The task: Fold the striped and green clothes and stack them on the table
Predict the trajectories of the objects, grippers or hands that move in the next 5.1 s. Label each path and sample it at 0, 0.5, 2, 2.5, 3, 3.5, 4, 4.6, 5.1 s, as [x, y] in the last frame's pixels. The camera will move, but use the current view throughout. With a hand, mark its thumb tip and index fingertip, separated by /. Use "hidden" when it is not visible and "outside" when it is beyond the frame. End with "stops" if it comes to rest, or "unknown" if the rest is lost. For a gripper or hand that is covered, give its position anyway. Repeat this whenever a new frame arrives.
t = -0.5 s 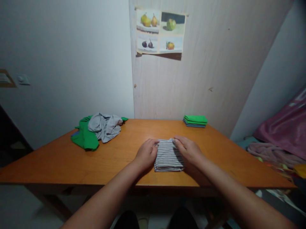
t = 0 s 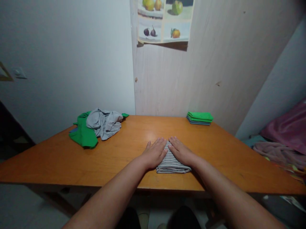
left hand: [167, 152]/[167, 142] [166, 150]/[167, 142] [163, 154]/[159, 156] unknown
right hand: [169, 147]/[168, 140] [181, 143]/[178, 140] [190, 161]/[185, 159] [190, 160]/[185, 159] [181, 169]/[179, 148] [181, 168]/[179, 147] [182, 165]/[180, 145] [177, 163]/[180, 147] [181, 165]/[180, 146]

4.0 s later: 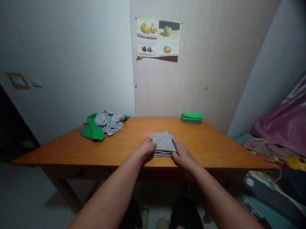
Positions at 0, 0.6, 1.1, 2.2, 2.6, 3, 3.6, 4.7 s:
left hand: [157, 146]/[155, 142] [157, 147]/[156, 142] [154, 144]/[153, 140] [156, 139]/[157, 142] [166, 146]/[162, 138] unknown
right hand: [174, 153]/[173, 137] [170, 151]/[172, 139] [173, 153]/[173, 138] [174, 149]/[171, 141] [183, 145]/[179, 141] [179, 145]/[176, 143] [176, 140]/[172, 143] [158, 138]/[163, 135]

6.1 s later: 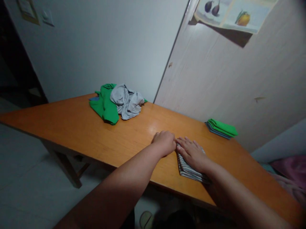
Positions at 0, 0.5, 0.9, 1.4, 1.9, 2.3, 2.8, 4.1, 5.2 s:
grey and white striped garment: [191, 163] [195, 159] [197, 160] [192, 163] [194, 162] [193, 163] [194, 160] [193, 163] [208, 176]
left hand: [174, 141]/[173, 143] [170, 136]/[170, 137] [169, 135]/[169, 136] [171, 136]/[171, 137] [181, 141]/[181, 141] [185, 154]/[190, 150] [184, 151]/[188, 146] [187, 151]/[182, 148] [196, 161]/[192, 151]
right hand: [178, 148]/[176, 141] [172, 150]/[175, 140] [171, 152]/[172, 142] [179, 143]/[179, 139] [183, 140]/[182, 136] [189, 145]/[190, 140] [216, 146]/[208, 141] [235, 215]/[215, 207] [221, 197]/[206, 201]

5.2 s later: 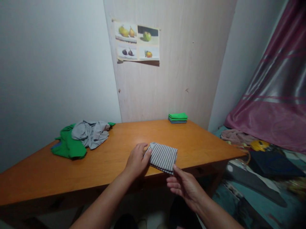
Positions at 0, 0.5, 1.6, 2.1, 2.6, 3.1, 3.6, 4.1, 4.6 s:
grey and white striped garment: [163, 157] [161, 157] [174, 155] [174, 158] [177, 164] [178, 168] [175, 163] [174, 156] [187, 131]
left hand: [150, 151]/[149, 146] [168, 179]/[172, 161] [158, 140]/[168, 140] [150, 145]/[166, 148] [154, 144]/[172, 149] [167, 150]/[169, 152] [160, 149]/[164, 151] [158, 145]/[166, 146] [157, 133]/[156, 135]
right hand: [173, 166]/[170, 175] [176, 169]/[173, 176] [182, 168]/[169, 163] [182, 167]/[179, 162] [189, 172]/[186, 166] [190, 175]/[186, 167] [199, 165]/[187, 160] [181, 158]/[180, 152] [193, 133]/[194, 129]

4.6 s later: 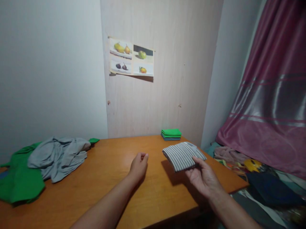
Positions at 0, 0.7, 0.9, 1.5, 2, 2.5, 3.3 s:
grey and white striped garment: [184, 155] [178, 129] [176, 127] [171, 128] stops
left hand: [149, 155]/[147, 158] [150, 165]/[149, 164] stops
right hand: [192, 159]/[192, 153] [182, 130]/[182, 128] [178, 128]/[179, 127] [174, 128]/[175, 126] [174, 129]/[174, 128] [175, 130]/[175, 128] [175, 129]/[176, 130]

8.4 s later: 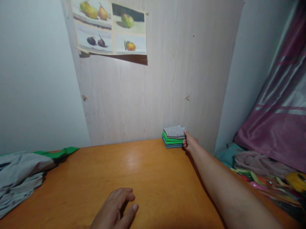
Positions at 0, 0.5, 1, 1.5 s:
grey and white striped garment: [175, 132] [172, 132] [150, 169] [156, 201]
right hand: [184, 131]/[185, 137] [178, 129]/[180, 132] [163, 152]/[160, 150] unknown

